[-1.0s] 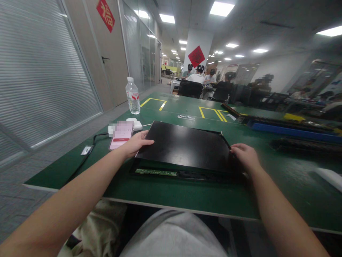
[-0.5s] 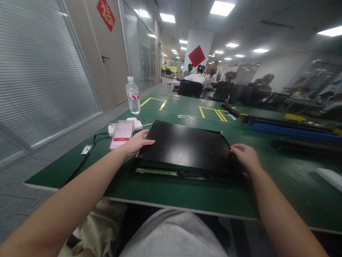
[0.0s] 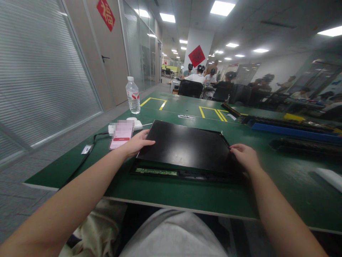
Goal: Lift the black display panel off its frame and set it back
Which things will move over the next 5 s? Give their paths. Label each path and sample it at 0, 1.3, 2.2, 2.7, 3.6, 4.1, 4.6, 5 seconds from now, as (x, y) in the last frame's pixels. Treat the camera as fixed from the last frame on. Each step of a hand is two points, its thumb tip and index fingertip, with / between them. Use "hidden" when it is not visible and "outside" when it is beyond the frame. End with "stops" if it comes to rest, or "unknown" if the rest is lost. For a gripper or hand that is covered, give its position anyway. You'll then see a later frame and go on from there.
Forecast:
left hand: (157, 143)/(156, 132) (158, 144)/(156, 132) (155, 143)/(154, 138) (154, 145)/(152, 139) (153, 146)/(154, 137) (152, 164)/(161, 147) (148, 167)/(163, 147) (148, 165)/(163, 148)

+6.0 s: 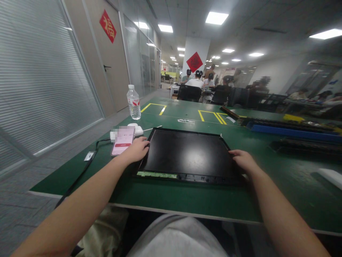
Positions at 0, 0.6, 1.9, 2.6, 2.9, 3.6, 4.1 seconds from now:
left hand: (150, 147)/(153, 145) (147, 149)/(152, 146) (150, 147)/(154, 136) (153, 142)/(151, 134) (155, 145)/(152, 135) (153, 142)/(154, 132) (153, 141)/(155, 129)

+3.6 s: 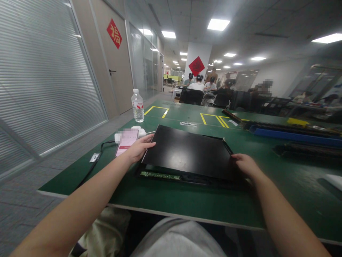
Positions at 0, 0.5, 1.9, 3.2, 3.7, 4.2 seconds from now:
black display panel: (191, 151) (191, 149) (226, 137) hidden hidden (247, 146)
left hand: (156, 145)/(158, 135) (157, 144)/(158, 132) (161, 150)/(161, 137) (162, 156)/(165, 147) stops
right hand: (237, 164)/(230, 157) (235, 160)/(232, 153) (264, 149)/(266, 146) unknown

